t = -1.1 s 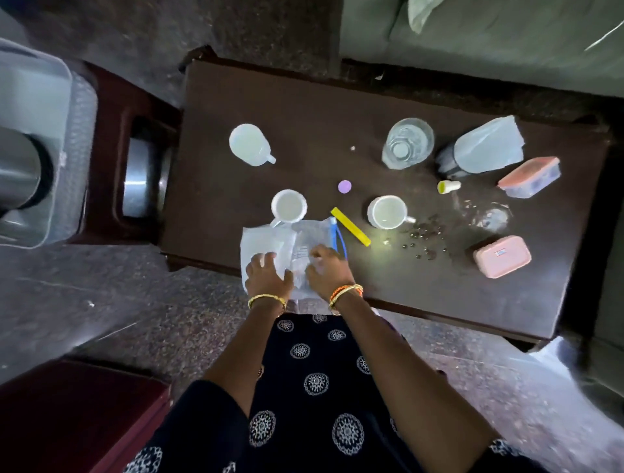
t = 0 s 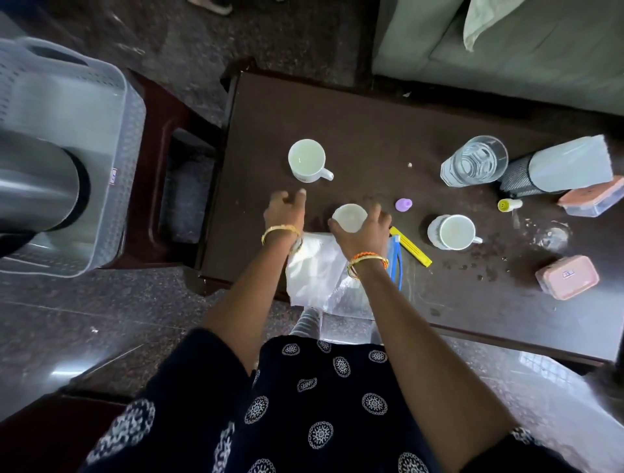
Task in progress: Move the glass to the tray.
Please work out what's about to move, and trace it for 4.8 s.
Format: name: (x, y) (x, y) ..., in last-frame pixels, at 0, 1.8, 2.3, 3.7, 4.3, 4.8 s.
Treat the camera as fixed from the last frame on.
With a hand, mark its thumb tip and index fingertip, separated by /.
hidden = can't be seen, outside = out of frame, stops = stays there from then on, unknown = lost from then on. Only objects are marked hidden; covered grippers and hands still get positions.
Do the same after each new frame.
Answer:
white cup: (308, 161) outside outside hidden outside outside
white cup: (349, 219) (44, 77) (42, 88) hidden (42, 87) (42, 87)
white cup: (453, 232) hidden hidden (457, 234) (305, 164) (67, 104)
left hand: (301, 190)/(290, 195) (6, 87)/(24, 90) (19, 90)/(35, 86) (443, 231)/(438, 229) (264, 177)/(269, 181) (83, 143)/(70, 141)
right hand: (330, 221)/(367, 204) (44, 93)/(33, 59) (53, 96)/(27, 71) (465, 239)/(468, 249) (316, 172)/(328, 193) (86, 95)/(102, 111)

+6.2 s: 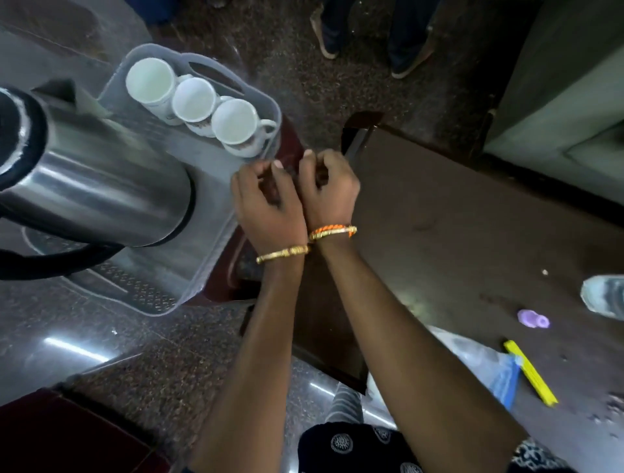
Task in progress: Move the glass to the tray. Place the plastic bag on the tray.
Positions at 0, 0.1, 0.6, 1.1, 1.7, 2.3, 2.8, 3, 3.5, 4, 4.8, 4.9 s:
plastic zip bag of tissues: (468, 371) (468, 371) (468, 371) (451, 377) (519, 357) (431, 329) (435, 337) (426, 319) (366, 278) (252, 110) (155, 83) (157, 85)
left hand: (271, 164)/(272, 171) (314, 202)/(317, 209) (480, 354)/(474, 346) (466, 396)/(454, 340) (460, 317)/(462, 318) (412, 312)/(395, 278) (387, 306)/(376, 274) (397, 301)/(389, 279) (323, 244)/(329, 243) (158, 96)/(172, 112) (174, 124)/(187, 125) (181, 134)/(189, 134)
right hand: (313, 156)/(312, 176) (352, 195)/(353, 218) (533, 352)/(523, 371) (483, 404)/(494, 408) (578, 349)/(597, 337) (450, 344)/(466, 305) (449, 317)/(461, 321) (455, 288)/(464, 291) (383, 296)/(384, 266) (270, 129)/(278, 108) (197, 74)/(211, 86) (197, 92)/(218, 97)

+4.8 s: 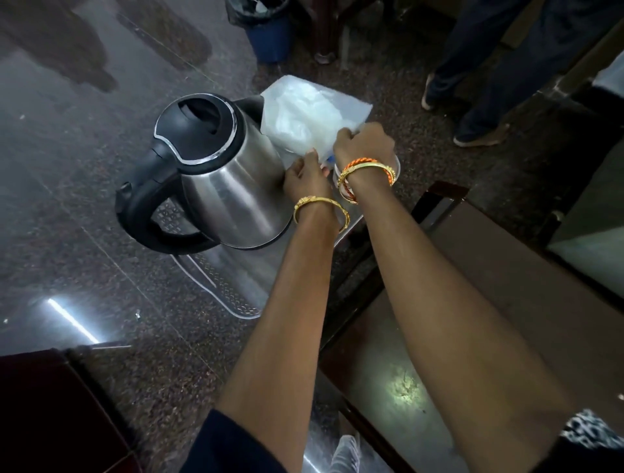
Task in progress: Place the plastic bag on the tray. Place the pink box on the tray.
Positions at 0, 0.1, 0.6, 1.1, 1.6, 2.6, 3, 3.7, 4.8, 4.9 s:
plastic zip bag of tissues: (307, 119) (307, 121) (316, 148) stops
clear box with pink lid: outside outside outside outside outside outside outside outside (478, 472) (447, 427)
pink lidded box with label: outside outside outside outside outside outside outside outside outside (508, 441)
left hand: (317, 156)/(322, 159) (318, 165)/(321, 167) (327, 177)/(344, 189) (466, 344)/(462, 344) outside/(604, 465) outside outside outside (493, 463)/outside (444, 416)/(447, 432)
right hand: (354, 123)/(355, 134) (344, 136)/(355, 144) (369, 156)/(366, 170) (522, 342)/(506, 371) outside outside outside outside outside outside/(508, 448)

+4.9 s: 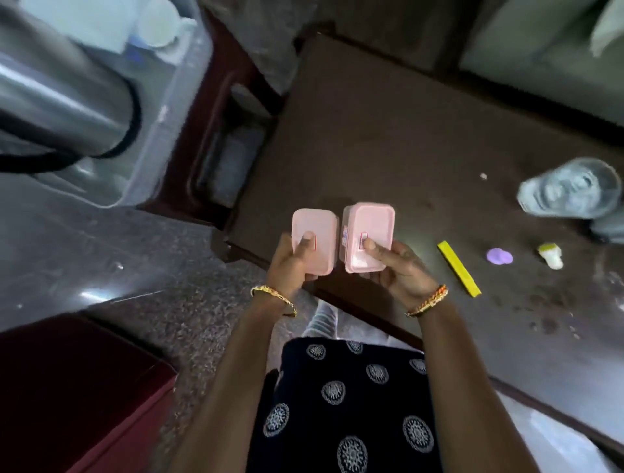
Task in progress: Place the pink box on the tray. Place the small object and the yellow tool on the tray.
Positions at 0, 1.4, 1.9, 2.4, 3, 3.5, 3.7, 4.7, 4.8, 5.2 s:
pink lidded box with label: (369, 237) hidden hidden hidden hidden hidden hidden (140, 71) stops
small purple bottle: (499, 257) (499, 257) (499, 257) (499, 257) (499, 257) (499, 257) (501, 262) (157, 127) (132, 132) (153, 151)
small yellow bottle with white cap: (551, 256) (551, 256) (551, 256) (551, 256) (551, 256) (551, 256) (553, 260) (163, 78) (111, 76) (127, 128)

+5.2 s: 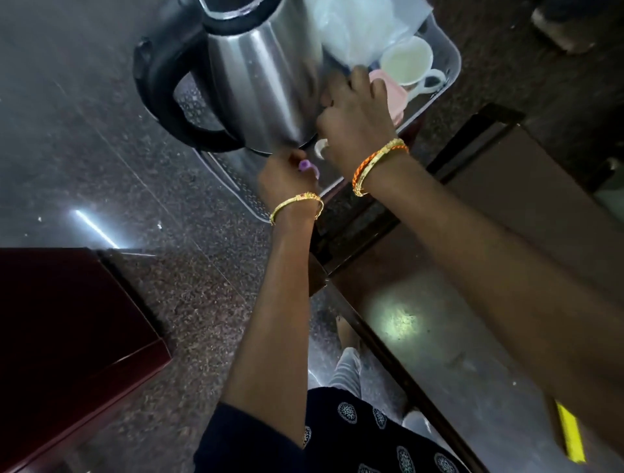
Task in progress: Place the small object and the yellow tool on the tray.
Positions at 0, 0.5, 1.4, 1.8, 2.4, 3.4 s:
small purple bottle: (308, 168) (322, 176) stops
small yellow bottle with white cap: (321, 148) (334, 171) (369, 172) (369, 172) (369, 172) hidden
yellow stick tool: (570, 432) (570, 432) (570, 432) (565, 414) (533, 330) (286, 165)
left hand: (307, 171)/(304, 157) (312, 175)/(305, 161) (459, 316)/(468, 312) (537, 399)/(542, 390) (466, 325)/(475, 316) (284, 202)/(292, 185)
right hand: (331, 125)/(330, 112) (338, 125)/(335, 113) (535, 346)/(531, 351) (554, 434)/(571, 430) (523, 346)/(526, 340) (324, 151)/(306, 141)

